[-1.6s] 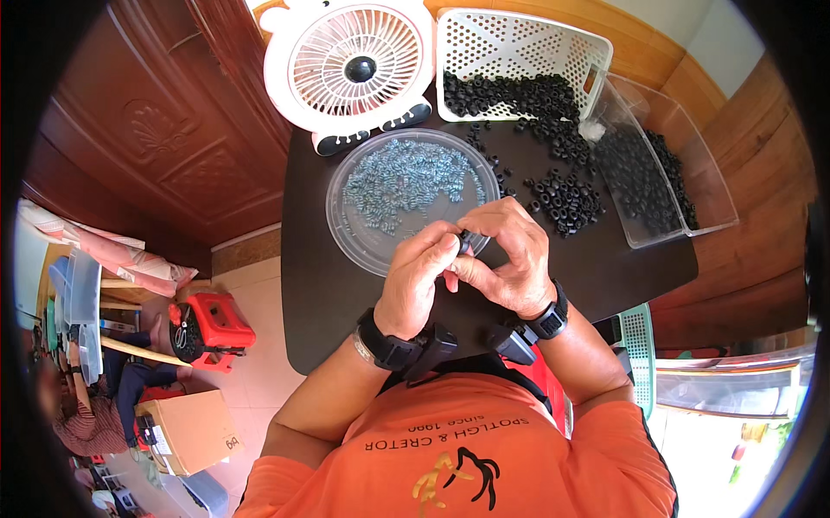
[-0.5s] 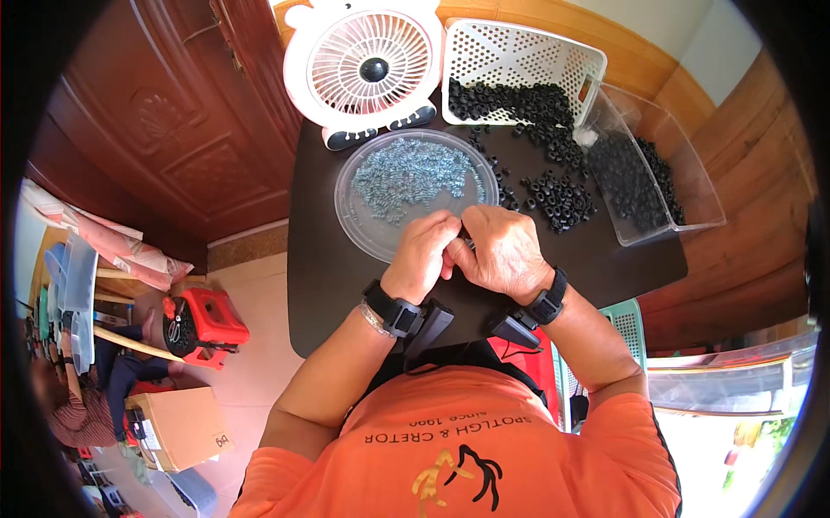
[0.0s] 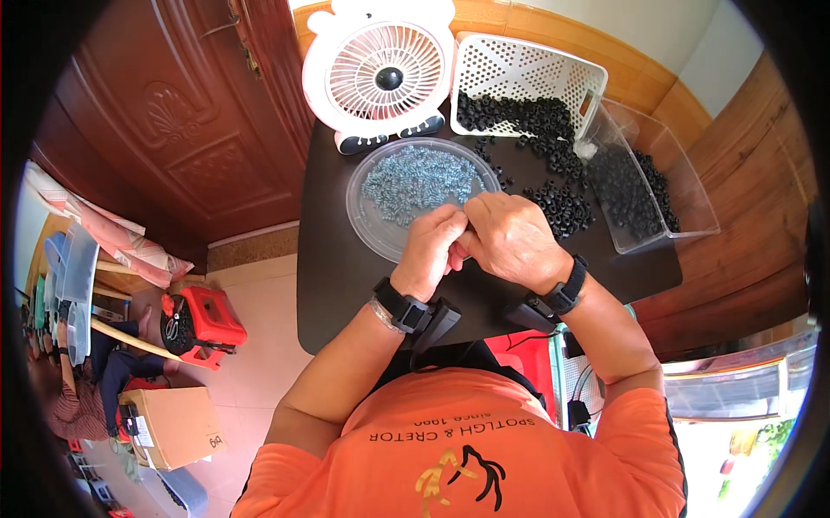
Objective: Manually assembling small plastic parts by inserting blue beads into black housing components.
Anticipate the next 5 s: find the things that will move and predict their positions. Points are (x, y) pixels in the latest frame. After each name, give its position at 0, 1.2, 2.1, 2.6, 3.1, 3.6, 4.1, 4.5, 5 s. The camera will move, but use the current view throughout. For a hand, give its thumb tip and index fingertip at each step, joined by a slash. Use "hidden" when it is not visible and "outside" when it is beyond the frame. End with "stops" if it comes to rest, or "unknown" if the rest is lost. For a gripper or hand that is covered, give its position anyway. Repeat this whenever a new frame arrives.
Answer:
black plastic housing: hidden (466, 223) (465, 221) (474, 228) (474, 229) (476, 233) (478, 236) (480, 239) (475, 232)
left hand: (457, 210)/(465, 232) (451, 210)/(472, 231) (452, 214)/(468, 224) (467, 224)/(482, 239) (466, 223)/(481, 242) (465, 222)/(478, 250) (460, 218)/(476, 246) (457, 225)/(480, 238) (467, 223)/(479, 229)
right hand: (464, 232)/(480, 222) (476, 215)/(462, 199) (461, 235)/(468, 208) (470, 240)/(483, 226) (471, 238)/(486, 230) (467, 244)/(483, 234) (463, 244)/(479, 232) (468, 250)/(481, 227) (469, 245)/(476, 206)

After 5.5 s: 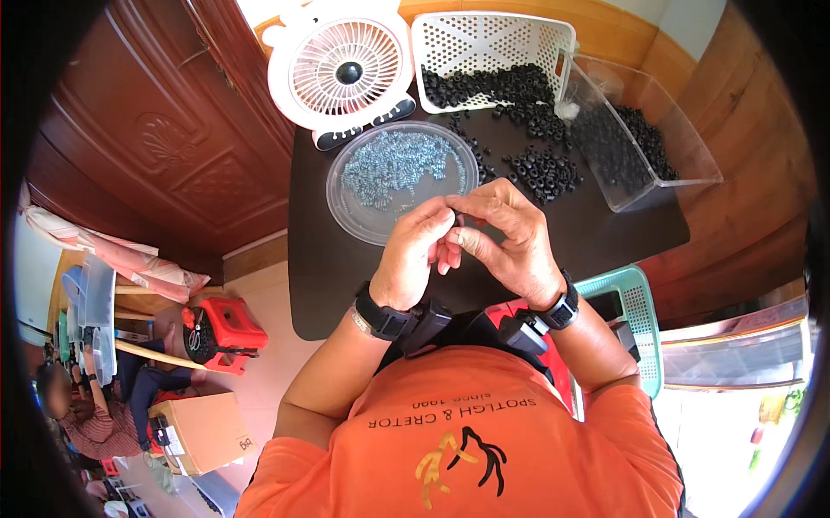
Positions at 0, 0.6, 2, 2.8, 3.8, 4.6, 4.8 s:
black plastic housing: (458, 220) (448, 265) (436, 269) (439, 281) (439, 285) (444, 287) (445, 292)
small black plastic cap: hidden hidden (438, 259) (439, 276) (443, 269) (443, 279) (445, 281)
left hand: (443, 209)/(463, 217) (439, 265)/(457, 261) (421, 268)/(444, 267) (426, 276)/(446, 279) (429, 284)/(444, 276) (432, 285)/(445, 278) (431, 289)/(446, 284)
right hand: (458, 235)/(454, 202) (461, 270)/(453, 255) (453, 259)/(442, 249) (457, 281)/(442, 270) (457, 267)/(455, 265) (447, 302)/(446, 274) (447, 305)/(448, 273)

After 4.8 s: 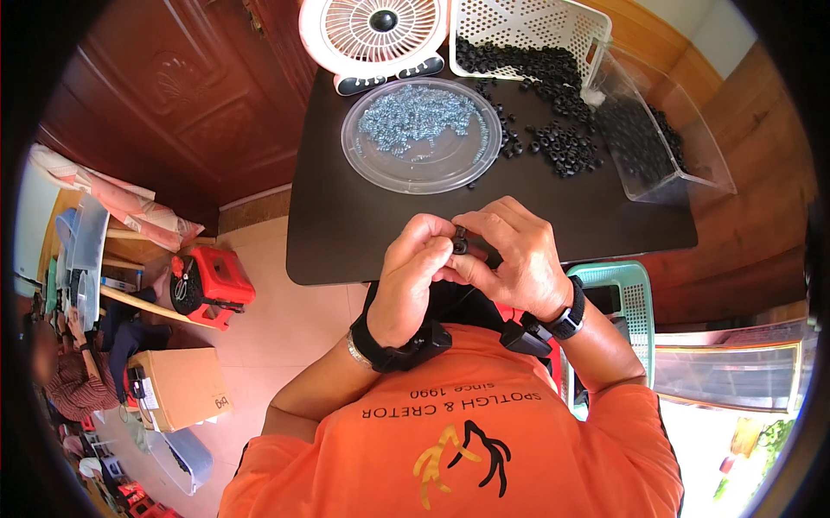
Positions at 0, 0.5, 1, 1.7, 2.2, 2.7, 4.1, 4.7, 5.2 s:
black plastic housing: (459, 243) (462, 247) (459, 242) (461, 251) (692, 104) hidden hidden hidden hidden
left hand: (445, 237)/(460, 236) (451, 237)/(464, 254) (444, 236)/(466, 252) (446, 241)/(463, 263) (421, 221)/(447, 230) (423, 220)/(446, 231) (406, 225)/(422, 229) (397, 218)/(411, 221) (403, 219)/(418, 221)
right hand: (459, 258)/(466, 222) (458, 263)/(460, 225) (459, 255)/(463, 220) (453, 256)/(458, 234) (682, 100)/(695, 88) (537, 152)/(533, 139) (435, 213)/(430, 195) (434, 147)/(427, 144) (429, 180)/(423, 178)

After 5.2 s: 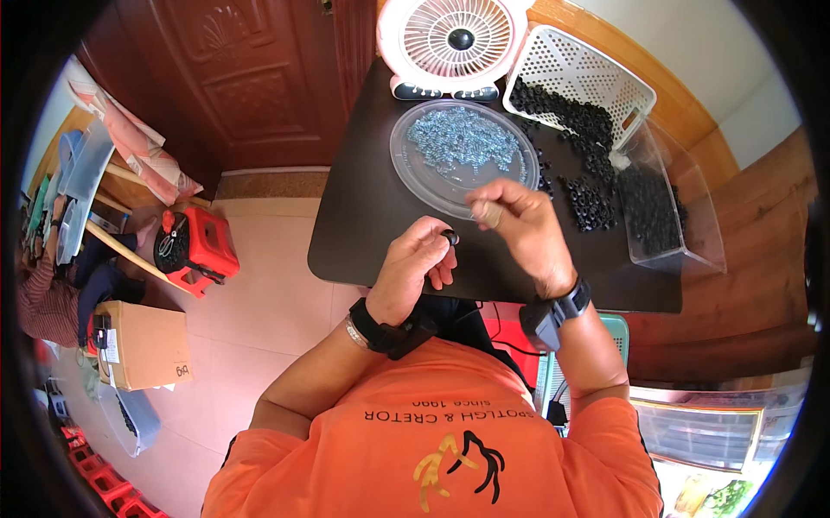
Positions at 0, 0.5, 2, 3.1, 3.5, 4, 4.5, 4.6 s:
black plastic housing: (449, 237) (458, 254) (465, 249) (477, 289) (468, 282) (463, 262) stops
left hand: (443, 237)/(453, 241) (459, 253)/(462, 256) (459, 250)/(468, 253) (474, 290)/(479, 291) (464, 281)/(473, 283) (463, 266)/(465, 263) stops
right hand: (477, 207)/(470, 203) (472, 248)/(466, 246) (551, 206)/(550, 199) (487, 268)/(476, 264) (479, 251)/(470, 253) (487, 238)/(479, 243) (481, 246)/(473, 254) (480, 247)/(474, 253)

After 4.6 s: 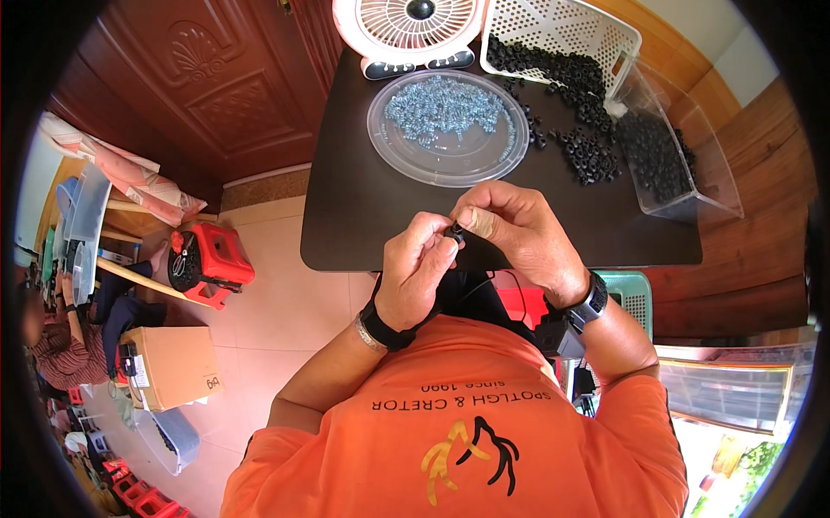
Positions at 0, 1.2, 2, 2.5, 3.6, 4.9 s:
black plastic housing: (454, 240) (467, 241) (473, 255) hidden hidden hidden
left hand: (451, 241)/(453, 233) (457, 233)/(466, 251) (461, 246)/(475, 267) (449, 236)/(471, 247) (460, 230)/(474, 234) (431, 217)/(440, 220)
right hand: (464, 215)/(460, 222) (466, 258)/(469, 228) (466, 266)/(474, 238) (531, 204)/(552, 185) (527, 186)/(524, 151) (480, 128)/(471, 123)

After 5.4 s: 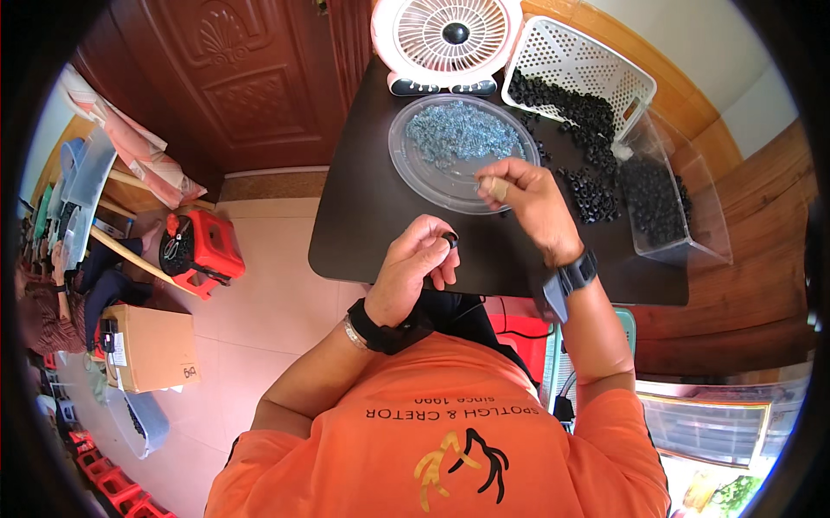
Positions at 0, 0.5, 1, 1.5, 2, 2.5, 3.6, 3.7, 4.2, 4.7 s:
black plastic housing: (449, 240) (452, 247) (466, 258) (462, 251) (472, 257) (460, 267) stops
left hand: (444, 238)/(452, 240) (449, 244)/(458, 247) (459, 253)/(466, 261) (456, 248)/(463, 254) (465, 256)/(472, 259) (453, 265)/(462, 267) (458, 267)/(465, 267) stops
right hand: (487, 184)/(480, 180) (471, 253)/(462, 237) (493, 259)/(493, 239) (561, 168)/(558, 165) (525, 191)/(512, 183) (473, 240)/(467, 234) (479, 250)/(471, 245) (481, 250)/(473, 241) (476, 257)/(472, 251) (478, 259)/(474, 252)

